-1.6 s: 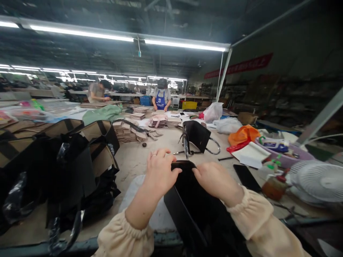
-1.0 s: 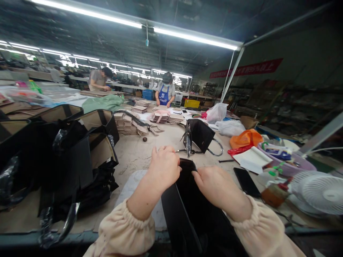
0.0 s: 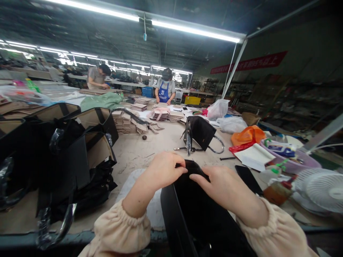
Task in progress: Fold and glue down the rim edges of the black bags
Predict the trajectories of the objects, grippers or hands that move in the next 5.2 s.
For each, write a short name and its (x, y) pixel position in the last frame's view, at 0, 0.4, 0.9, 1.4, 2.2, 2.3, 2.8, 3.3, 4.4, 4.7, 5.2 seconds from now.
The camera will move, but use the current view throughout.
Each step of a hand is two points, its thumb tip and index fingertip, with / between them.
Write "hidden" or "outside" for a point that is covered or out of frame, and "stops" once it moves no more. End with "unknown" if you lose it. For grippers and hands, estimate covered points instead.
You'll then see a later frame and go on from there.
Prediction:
left hand: (186, 170)/(184, 171) (183, 175)/(189, 170) (184, 167)/(186, 169) (186, 166)/(184, 168) (185, 165)/(182, 169) (185, 164)/(182, 168) (184, 163)/(182, 168) (183, 164)/(182, 168) (181, 164)/(182, 166) (179, 166)/(178, 165) (181, 166)/(181, 163)
right hand: (194, 174)/(205, 184) (193, 172)/(201, 180) (193, 172)/(201, 179) (194, 168)/(200, 177) (193, 167)/(200, 177) (194, 167)/(200, 177) (194, 166)/(201, 175) (193, 165)/(196, 170) (192, 163)/(195, 169) stops

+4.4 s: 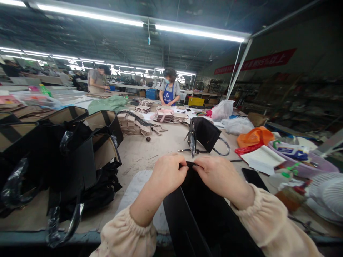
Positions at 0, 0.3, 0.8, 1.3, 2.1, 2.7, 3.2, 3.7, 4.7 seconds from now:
left hand: (186, 167)/(186, 169) (183, 169)/(182, 168) (185, 168)/(185, 166) (184, 166)/(185, 168) (183, 164)/(185, 167) (183, 163)/(184, 166) (183, 164)/(183, 166) (176, 170)/(178, 157) (172, 164)/(177, 158)
right hand: (197, 165)/(200, 171) (196, 164)/(200, 170) (196, 164)/(199, 171) (196, 164)/(199, 171) (193, 165)/(193, 167) (191, 165)/(195, 170) (192, 164)/(196, 169) (192, 163)/(198, 170) (194, 164)/(193, 164)

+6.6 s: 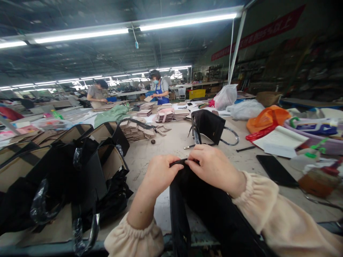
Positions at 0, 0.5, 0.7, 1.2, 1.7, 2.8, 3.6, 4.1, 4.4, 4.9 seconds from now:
black handbag: (210, 209) (209, 209) (209, 209) (209, 210) (209, 210) (197, 199) (199, 200) (198, 197) (195, 197) (199, 199)
left hand: (181, 166)/(183, 168) (180, 167)/(183, 168) (179, 168)/(183, 168) (181, 167)/(184, 169) (181, 165)/(183, 170) (181, 164)/(182, 167) (196, 165)/(190, 169) (192, 166)/(190, 162) (190, 164)/(190, 161) (190, 162)/(193, 162)
right hand: (189, 160)/(194, 165) (188, 163)/(191, 167) (188, 163)/(189, 167) (187, 164)/(184, 168) (187, 162)/(188, 166) (199, 162)/(193, 154) (204, 159)/(195, 152) stops

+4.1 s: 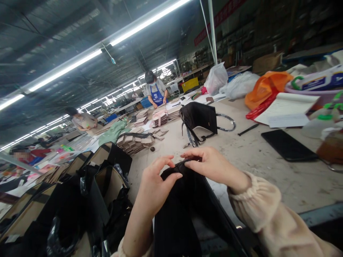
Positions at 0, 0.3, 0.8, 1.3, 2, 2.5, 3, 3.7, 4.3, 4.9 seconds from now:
left hand: (178, 174)/(174, 171) (175, 172)/(175, 169) (177, 169)/(180, 168) (176, 169)/(181, 172) (179, 169)/(182, 172) (176, 170)/(180, 174) (175, 169)/(177, 172) stops
right hand: (189, 164)/(180, 157) (188, 164)/(179, 158) (188, 163)/(179, 158) (188, 163)/(178, 159) (187, 164)/(177, 161) stops

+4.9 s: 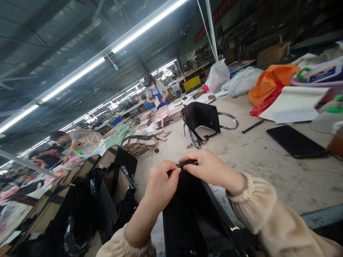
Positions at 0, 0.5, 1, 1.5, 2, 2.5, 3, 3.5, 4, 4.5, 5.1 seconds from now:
right hand: (187, 166)/(177, 164) (189, 166)/(179, 163) (189, 167)/(180, 165) (187, 167)/(183, 167) (185, 167)/(181, 168) (185, 167)/(181, 170) (184, 167)/(181, 170) (186, 168)/(180, 168) (186, 166)/(182, 170) (183, 169)/(176, 169) (183, 168)/(179, 170)

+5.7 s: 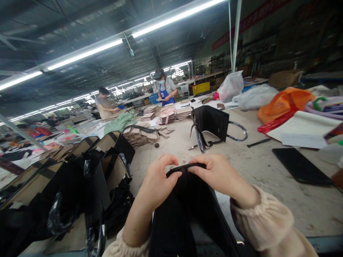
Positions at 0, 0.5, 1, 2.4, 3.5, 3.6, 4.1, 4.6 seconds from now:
left hand: (179, 173)/(180, 168) (180, 172)/(185, 172) (181, 170)/(184, 174) (182, 172)/(185, 171) (177, 171)/(182, 177) (178, 172)/(182, 177) (182, 175)/(178, 180) (187, 174)/(175, 177)

